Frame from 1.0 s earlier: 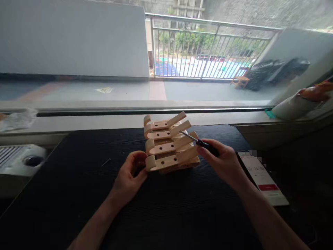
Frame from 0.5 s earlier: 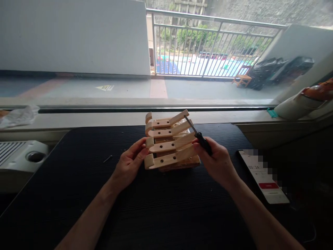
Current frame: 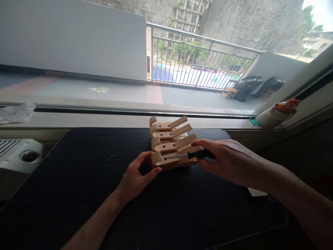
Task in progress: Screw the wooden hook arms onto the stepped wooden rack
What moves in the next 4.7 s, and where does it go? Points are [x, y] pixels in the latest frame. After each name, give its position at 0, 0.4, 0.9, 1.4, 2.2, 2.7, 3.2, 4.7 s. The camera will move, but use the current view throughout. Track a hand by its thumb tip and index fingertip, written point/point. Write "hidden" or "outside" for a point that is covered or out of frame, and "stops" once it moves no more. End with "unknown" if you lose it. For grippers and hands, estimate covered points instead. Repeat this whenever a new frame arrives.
black-handled screwdriver: [191, 155] [177, 154] [174, 154] [167, 155] [168, 154] [168, 156] [171, 151] [209, 144]
stepped wooden rack with hook arms: [172, 145] [170, 145] [169, 144] [167, 145] [168, 144] [168, 145] [168, 145] [179, 145]
left hand: [158, 168]/[155, 154] [158, 166]/[159, 155] [158, 166]/[160, 155] [159, 167]/[160, 156] [160, 166]/[160, 156] [160, 165]/[160, 155] [162, 168]/[161, 157] [114, 155]/[111, 150]
right hand: [201, 160]/[192, 147] [182, 155]/[186, 157] [176, 156]/[174, 159] [170, 154]/[170, 156] [171, 152]/[175, 155] [170, 153]/[172, 156] [172, 152]/[175, 152] [210, 150]/[206, 152]

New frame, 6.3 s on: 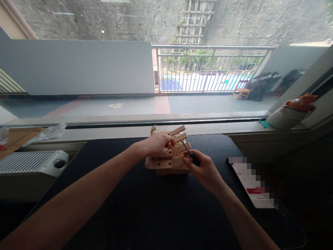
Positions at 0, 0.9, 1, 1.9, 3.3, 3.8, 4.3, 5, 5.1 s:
black-handled screwdriver: [191, 154] [205, 165] [205, 165] [189, 166] [168, 155] stops
left hand: [170, 149]/[175, 149] [173, 161]/[176, 163] [174, 162]/[175, 162] [171, 164]/[178, 156] [169, 164]/[164, 167] [170, 164]/[166, 166] [169, 164]/[166, 167] [153, 157]/[158, 152] [148, 161]/[153, 156]
right hand: [185, 160]/[184, 154] [205, 170]/[202, 163] [206, 170]/[204, 162] [193, 169]/[186, 164] [169, 156]/[175, 162] [171, 155]/[174, 162] unknown

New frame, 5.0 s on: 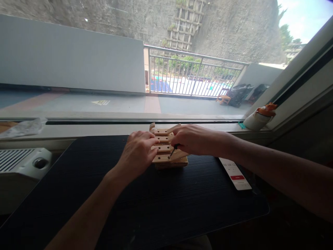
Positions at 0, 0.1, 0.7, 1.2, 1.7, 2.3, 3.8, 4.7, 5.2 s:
black-handled screwdriver: [175, 148] [175, 148] [172, 146] [173, 146] [172, 148] [171, 148] [175, 135] [179, 139] [175, 137]
small dark screw: [170, 156] [170, 157] hidden hidden hidden hidden [172, 148] [172, 152] hidden
left hand: [159, 150]/[162, 146] [156, 153]/[159, 149] [168, 160]/[169, 154] [170, 158]/[170, 156] [170, 158]/[170, 155] [170, 158]/[170, 156] [165, 160]/[161, 148] [163, 119]/[164, 121] [173, 168]/[175, 156]
right hand: [177, 147]/[179, 151] [178, 147]/[180, 151] [175, 145]/[176, 149] [176, 147]/[179, 149] [176, 145]/[176, 148] [176, 144]/[176, 148] [174, 133]/[176, 134] [180, 134]/[181, 136] [175, 133]/[176, 134]

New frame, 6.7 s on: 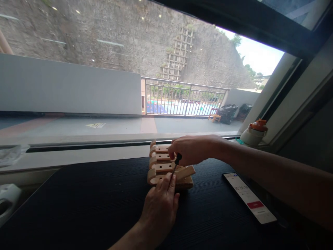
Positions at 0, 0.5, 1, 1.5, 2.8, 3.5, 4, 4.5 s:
right hand: [182, 161]/[173, 162] [178, 162]/[179, 161] [179, 165]/[183, 165] [180, 162]/[183, 164] [179, 162]/[181, 161] [180, 163]/[178, 159] [173, 161]/[180, 160] [173, 160]/[175, 160]

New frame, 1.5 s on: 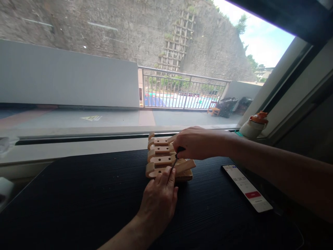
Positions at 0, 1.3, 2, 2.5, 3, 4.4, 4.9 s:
black-handled screwdriver: [177, 157] [178, 156] [178, 154] [175, 155] [174, 155] [176, 147] [179, 147]
left hand: [175, 187]/[177, 169] [175, 186]/[176, 169] [174, 187]/[176, 168] [175, 187]/[176, 169] [175, 188]/[176, 169] [172, 188]/[175, 169] [180, 182]/[175, 164]
right hand: [180, 155]/[184, 156] [179, 154]/[181, 154] [180, 155]/[178, 152] [173, 154]/[180, 153] [173, 152]/[175, 153] [176, 141]/[174, 134] [179, 144]/[172, 132]

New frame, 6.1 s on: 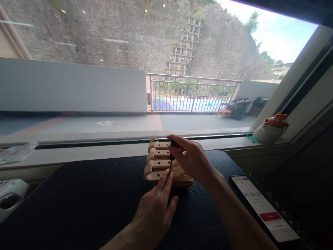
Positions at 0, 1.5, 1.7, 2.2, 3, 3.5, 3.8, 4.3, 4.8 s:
right hand: [172, 148]/[166, 138] [174, 148]/[170, 136] [175, 147]/[169, 136] [173, 147]/[169, 137] [171, 150]/[165, 138] [171, 150]/[165, 138] [173, 147]/[171, 137] [173, 145]/[171, 137] [174, 147]/[174, 138]

